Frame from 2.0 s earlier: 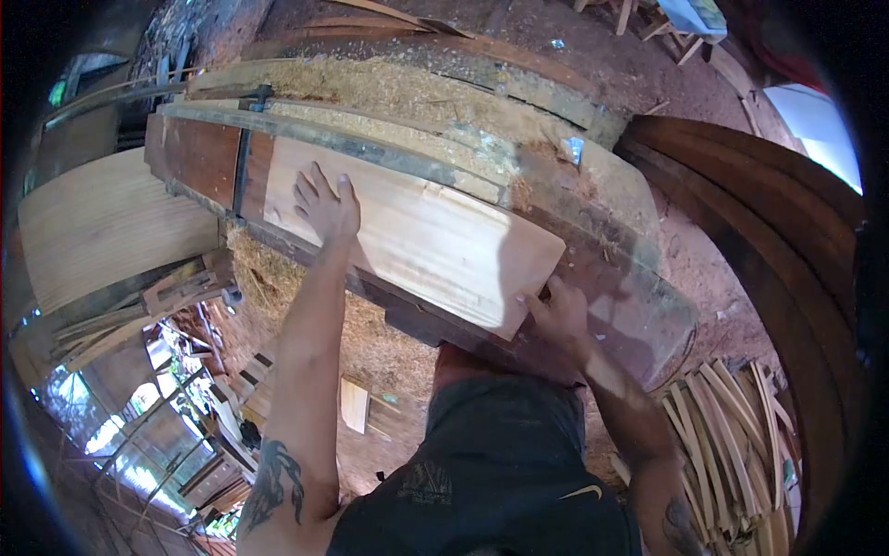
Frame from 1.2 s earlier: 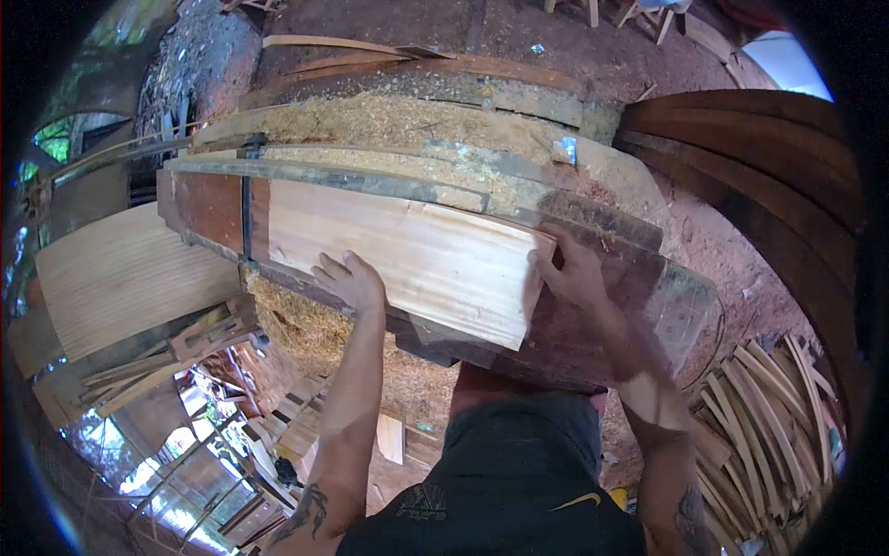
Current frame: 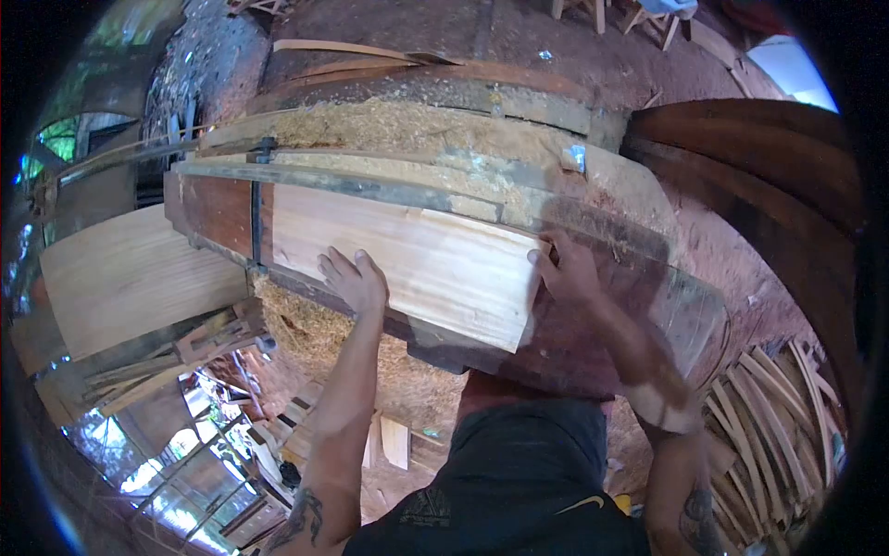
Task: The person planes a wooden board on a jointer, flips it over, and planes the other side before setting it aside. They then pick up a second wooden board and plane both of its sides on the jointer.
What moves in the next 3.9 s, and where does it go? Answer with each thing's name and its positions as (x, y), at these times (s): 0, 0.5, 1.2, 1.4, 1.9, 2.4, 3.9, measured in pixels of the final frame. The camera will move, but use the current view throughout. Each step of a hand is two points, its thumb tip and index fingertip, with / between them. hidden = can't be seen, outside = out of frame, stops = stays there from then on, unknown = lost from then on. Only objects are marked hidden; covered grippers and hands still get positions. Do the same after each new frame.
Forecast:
pale rectangular wooden board: (400, 260) (391, 253) (347, 245) (370, 273) (490, 333) (506, 365) (474, 321)
left hand: (359, 253)/(330, 249) (371, 255)/(334, 251) (349, 250)/(310, 249) (389, 287)/(345, 281) (459, 327)/(428, 295) (441, 375)/(396, 346) (417, 349)/(415, 339)
right hand: (534, 255)/(543, 238) (524, 252)/(533, 235) (493, 244)/(497, 223) (536, 302)/(543, 286) (677, 312)/(693, 298) (602, 397)/(606, 384) (637, 381)/(640, 381)

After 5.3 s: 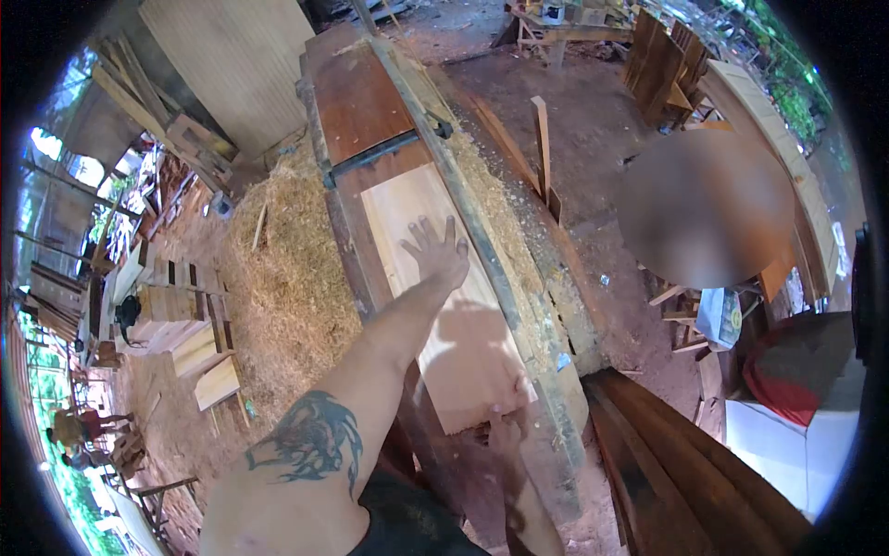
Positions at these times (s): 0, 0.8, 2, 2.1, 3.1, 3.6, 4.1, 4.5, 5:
pale rectangular wooden board: (447, 289) (420, 229) (412, 201) (408, 193) (384, 151) (374, 117) (352, 95) (317, 98) (301, 101)
right hand: (494, 401)/(514, 379) (470, 332)/(458, 347) (448, 304)/(445, 319) (444, 294)/(447, 303) (403, 193)/(404, 171) (381, 139)/(384, 126) (367, 108)/(370, 99) (318, 121)/(336, 104) (286, 151)/(291, 127)

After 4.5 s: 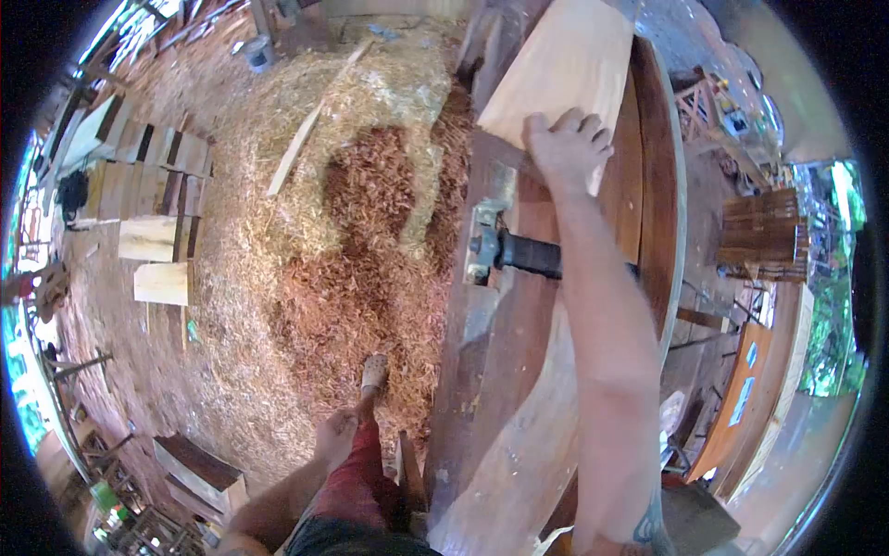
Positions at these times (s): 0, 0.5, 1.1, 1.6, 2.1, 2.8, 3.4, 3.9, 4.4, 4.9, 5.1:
pale rectangular wooden board: (567, 76) (541, 55) (521, 41) (584, 72) (536, 142) outside (478, 551) (513, 552) (539, 514) (560, 508) (561, 502)
left hand: (352, 421)/(354, 418) (294, 450)/(296, 454) (368, 363)/(371, 361) (327, 478)/(339, 485) (284, 446)/(289, 446) outside/(482, 541) (470, 527)/(459, 510) (521, 555)/(526, 528) (574, 498)/(586, 472) (592, 469)/(606, 440) (595, 469)/(608, 439)
right hand: (541, 119)/(584, 115) (435, 110)/(477, 73) (438, 106)/(495, 54) (595, 131)/(632, 128) (531, 275)/(567, 304) outside outside outside outside outside outside

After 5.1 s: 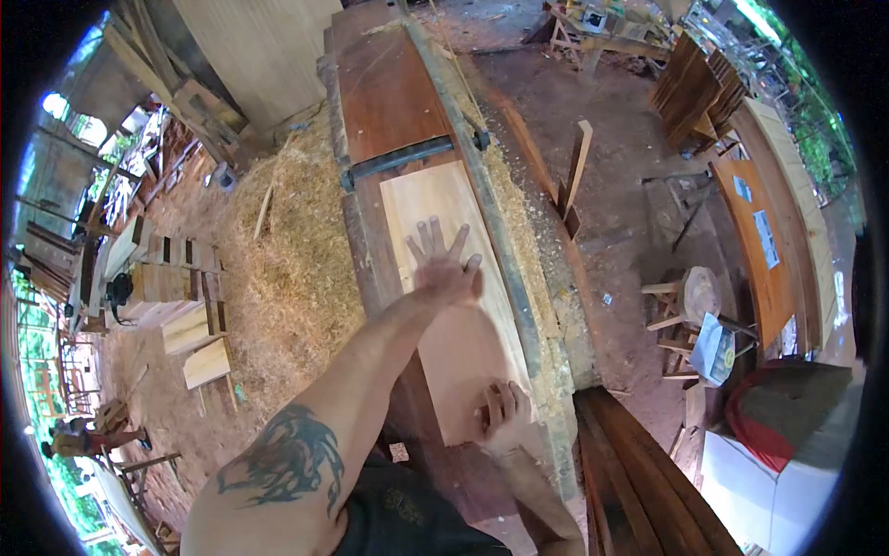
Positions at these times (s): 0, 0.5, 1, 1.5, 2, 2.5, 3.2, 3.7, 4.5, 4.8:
pale rectangular wooden board: (454, 295) (452, 269) (442, 226) (429, 197) (418, 173) (408, 134) (387, 94) (376, 88) (334, 80) (335, 81)
right hand: (481, 410)/(489, 390) (476, 375)/(484, 354) (461, 326)/(466, 304) (450, 278)/(456, 256) (429, 237)/(443, 212) (410, 178)/(426, 163) (400, 128)/(410, 113) (397, 116)/(407, 103) (310, 129)/(318, 102) (316, 119)/(320, 103)

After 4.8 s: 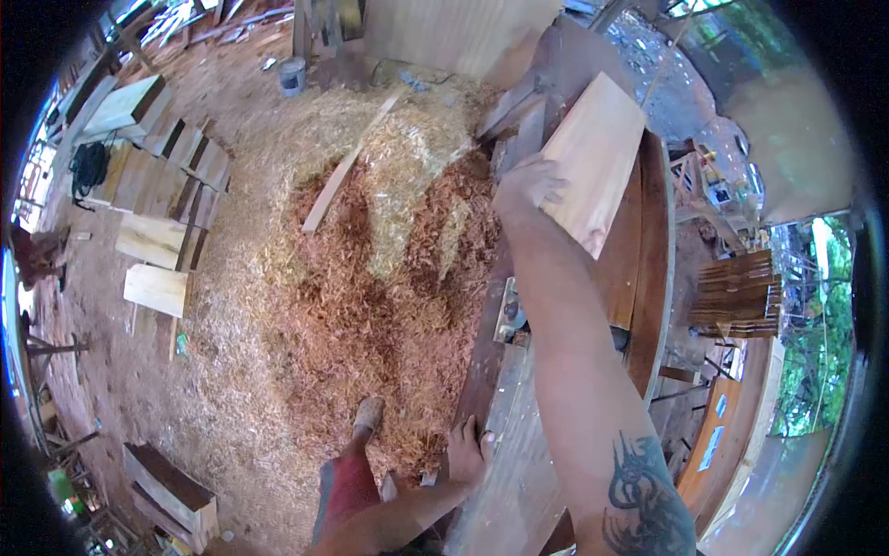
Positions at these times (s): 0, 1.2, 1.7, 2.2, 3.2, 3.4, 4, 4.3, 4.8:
pale rectangular wooden board: (589, 160) (625, 214) (481, 541) outside outside outside (535, 527) (568, 526) (582, 484)
left hand: (490, 436)/(468, 418) (488, 433)/(468, 416) (450, 517)/(446, 477) outside outside outside/(462, 549) (567, 526)/(582, 503) (585, 489)/(599, 462) (605, 450)/(616, 418)
right hand: (524, 175)/(544, 157) (607, 293)/(624, 293) outside outside outside outside outside outside (532, 555)/(553, 540)

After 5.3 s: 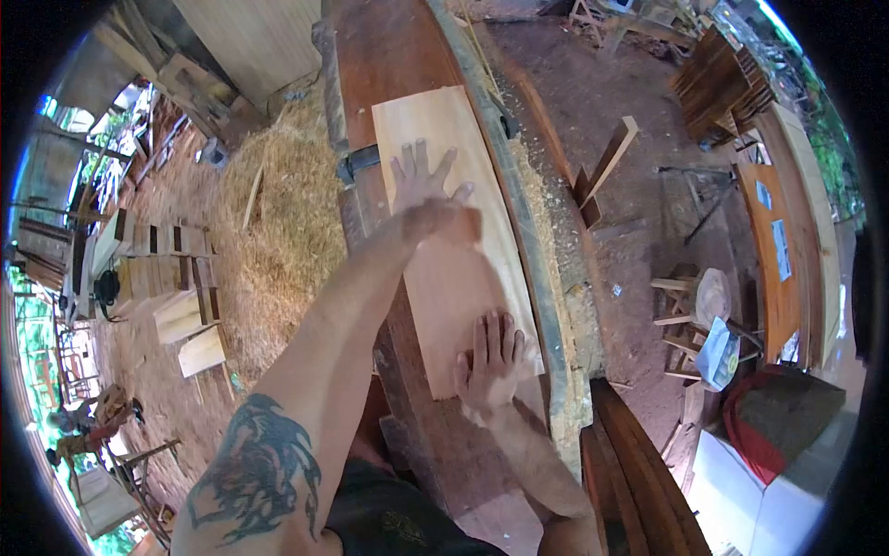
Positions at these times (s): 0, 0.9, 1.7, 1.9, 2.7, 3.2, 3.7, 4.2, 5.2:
pale rectangular wooden board: (458, 236) (435, 164) (412, 93) (407, 83) (384, 61) (373, 45) (318, 51) (329, 52) (343, 30)
right hand: (466, 356)/(484, 321) (440, 259)/(460, 223) (409, 150)/(429, 126) (403, 135)/(422, 112) (399, 105)/(412, 85) (385, 75)/(403, 58) (288, 111)/(308, 77) (312, 104)/(315, 80) (351, 25)/(367, 37)

